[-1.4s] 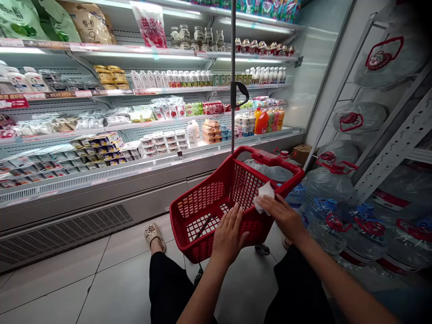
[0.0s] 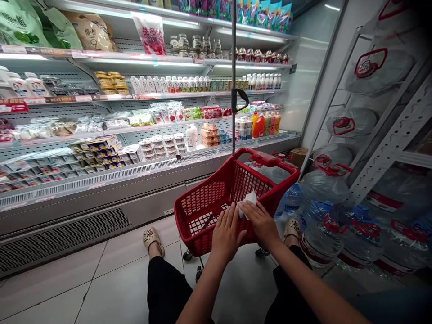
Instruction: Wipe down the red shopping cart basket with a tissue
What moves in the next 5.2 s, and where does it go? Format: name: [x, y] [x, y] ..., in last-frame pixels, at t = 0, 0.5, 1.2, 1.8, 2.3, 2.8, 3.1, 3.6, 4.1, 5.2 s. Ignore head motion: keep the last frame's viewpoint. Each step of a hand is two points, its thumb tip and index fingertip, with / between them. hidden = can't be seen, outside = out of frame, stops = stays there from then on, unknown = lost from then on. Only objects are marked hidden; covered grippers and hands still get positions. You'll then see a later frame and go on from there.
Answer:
red shopping cart: [231, 205] [235, 198] [229, 201] [230, 198] [226, 198] [224, 194] [225, 197] [226, 196] [228, 197] [233, 197]
white tissue: [247, 204] [271, 181] [244, 208] [240, 225] [247, 203] [240, 227] [261, 221] [243, 235] [252, 232] [272, 228]
left hand: [245, 229]/[241, 207] [214, 233]/[212, 216] [224, 248]/[224, 226] [237, 243]/[234, 222] [223, 237]/[221, 213] [242, 239]/[236, 214] [238, 244]/[234, 219] [250, 260]/[242, 225] [245, 245]/[233, 220] [249, 223]/[250, 205]
right hand: [255, 216]/[240, 203] [275, 192]/[263, 180] [254, 217]/[238, 208] [248, 242]/[232, 231] [254, 214]/[241, 204] [249, 241]/[235, 226] [275, 238]/[258, 221] [253, 251]/[238, 237] [258, 247]/[246, 230] [274, 244]/[268, 224]

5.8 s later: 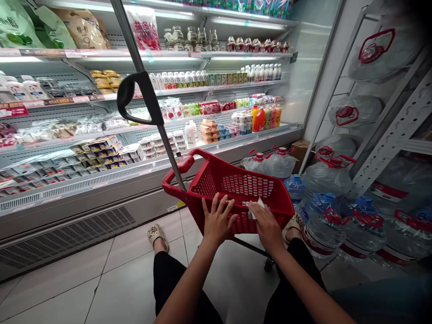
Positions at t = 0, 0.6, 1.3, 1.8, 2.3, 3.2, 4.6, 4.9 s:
red shopping cart: [229, 195] [233, 198] [236, 198] [238, 198] [238, 197] [237, 197] stops
white tissue: [255, 209] [261, 210] [249, 208] [248, 205] [240, 209] [235, 206] [271, 205] [243, 204]
left hand: [235, 215]/[237, 200] [238, 217]/[232, 199] [236, 219]/[228, 197] [239, 219]/[232, 200] [232, 220]/[232, 201] [223, 216]/[227, 198] [231, 218]/[238, 197] [236, 219]/[241, 198]
right hand: [260, 219]/[250, 202] [264, 218]/[255, 202] [256, 216]/[245, 202] [254, 213]/[245, 198] [245, 213]/[238, 199] [238, 211]/[232, 197] [274, 211]/[269, 196] [247, 210]/[241, 196]

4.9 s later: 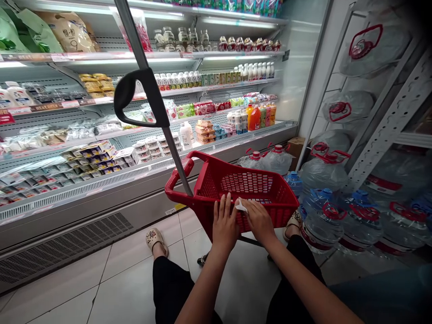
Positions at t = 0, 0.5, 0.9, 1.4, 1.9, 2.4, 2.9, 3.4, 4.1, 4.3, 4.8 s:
red shopping cart: [233, 195] [230, 194] [229, 193] [228, 193] [232, 190] [231, 194] [228, 196] [227, 195] [221, 194] [219, 195] [214, 192]
white tissue: [240, 205] [263, 212] [246, 215] [250, 234] [245, 236] [266, 230] [271, 226] [253, 231] [241, 231] [240, 217] [221, 236]
left hand: [234, 220]/[238, 199] [230, 219]/[233, 197] [232, 218]/[234, 198] [241, 220]/[234, 204] [240, 224]/[239, 210] [232, 224]/[231, 209] [222, 224]/[222, 212] [231, 232]/[233, 217] [239, 237]/[235, 219] [232, 239]/[227, 218] [211, 227]/[203, 210]
right hand: [244, 211]/[238, 197] [267, 216]/[261, 204] [254, 221]/[242, 208] [266, 248]/[247, 234] [256, 247]/[243, 231] [277, 237]/[261, 222] [286, 241]/[266, 225] [271, 246]/[254, 239] [256, 247]/[241, 241] [257, 225]/[242, 221] [224, 252]/[210, 248]

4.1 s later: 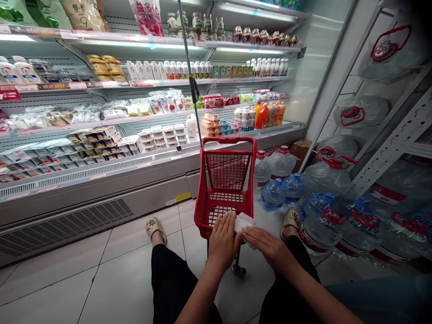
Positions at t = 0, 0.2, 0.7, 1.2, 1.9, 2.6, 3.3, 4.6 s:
white tissue: [244, 225] [244, 211] [223, 229] [221, 215] [220, 211] [235, 202] [251, 190] [243, 190]
left hand: [241, 231]/[238, 213] [234, 232]/[231, 212] [214, 219]/[207, 202] [216, 224]/[206, 204] [226, 222]/[221, 213] [234, 225]/[231, 207] [232, 225]/[229, 207] [229, 225]/[229, 207]
right hand: [258, 242]/[244, 234] [260, 221]/[245, 215] [226, 244]/[212, 239] [233, 216]/[219, 211] [234, 223]/[221, 215] [251, 212]/[235, 203] [269, 201]/[252, 193] [258, 199]/[243, 191]

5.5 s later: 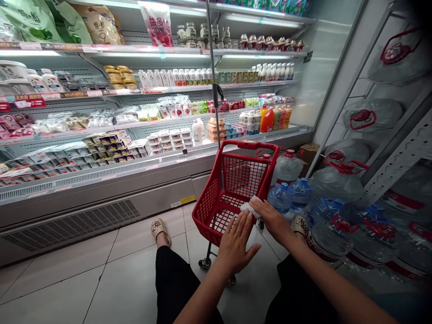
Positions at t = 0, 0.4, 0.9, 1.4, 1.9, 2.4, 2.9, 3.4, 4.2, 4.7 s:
red shopping cart: [234, 192] [238, 191] [243, 191] [244, 189] [242, 190] [239, 193] [238, 192] [244, 195] [252, 200] [252, 201]
white tissue: [250, 209] [246, 224] [268, 231] [276, 219] [260, 231] [283, 229] [284, 239] [272, 219] [256, 219] [268, 220]
left hand: [260, 246]/[252, 216] [236, 239]/[233, 207] [262, 240]/[253, 209] [252, 229]/[246, 204] [272, 252]/[258, 218] [258, 235]/[255, 209] [248, 222]/[247, 201] [254, 223]/[258, 204] [240, 217]/[244, 198] [230, 206]/[230, 189]
right hand: [264, 214]/[249, 202] [262, 231]/[244, 221] [275, 249]/[260, 232] [286, 231]/[272, 214] [261, 254]/[252, 239] [286, 243]/[279, 223] [291, 251]/[280, 232] [271, 237]/[262, 217] [267, 228]/[255, 209] [276, 231]/[267, 213]

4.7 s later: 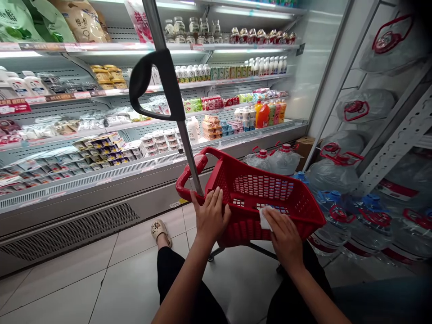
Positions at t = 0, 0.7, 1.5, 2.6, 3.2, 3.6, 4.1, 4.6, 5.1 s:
red shopping cart: [250, 199] [250, 200] [247, 197] [238, 191] [230, 188] [230, 190] [227, 188] [226, 191] [224, 194]
white tissue: [267, 217] [238, 211] [259, 216] [244, 219] [247, 232] [274, 214] [236, 233] [262, 224] [250, 229]
left hand: [228, 205]/[227, 188] [221, 208]/[222, 188] [219, 203]/[218, 186] [229, 210]/[230, 193] [239, 221]/[240, 204] [239, 219]/[238, 202] [226, 218]/[226, 202] [220, 220]/[222, 204] [229, 237]/[231, 218]
right hand: [275, 228]/[265, 210] [250, 220]/[237, 204] [270, 225]/[254, 208] [256, 229]/[239, 213] [265, 246]/[246, 231] [285, 229]/[269, 214] [252, 244]/[232, 233] [274, 233]/[257, 222] [260, 231]/[245, 227]

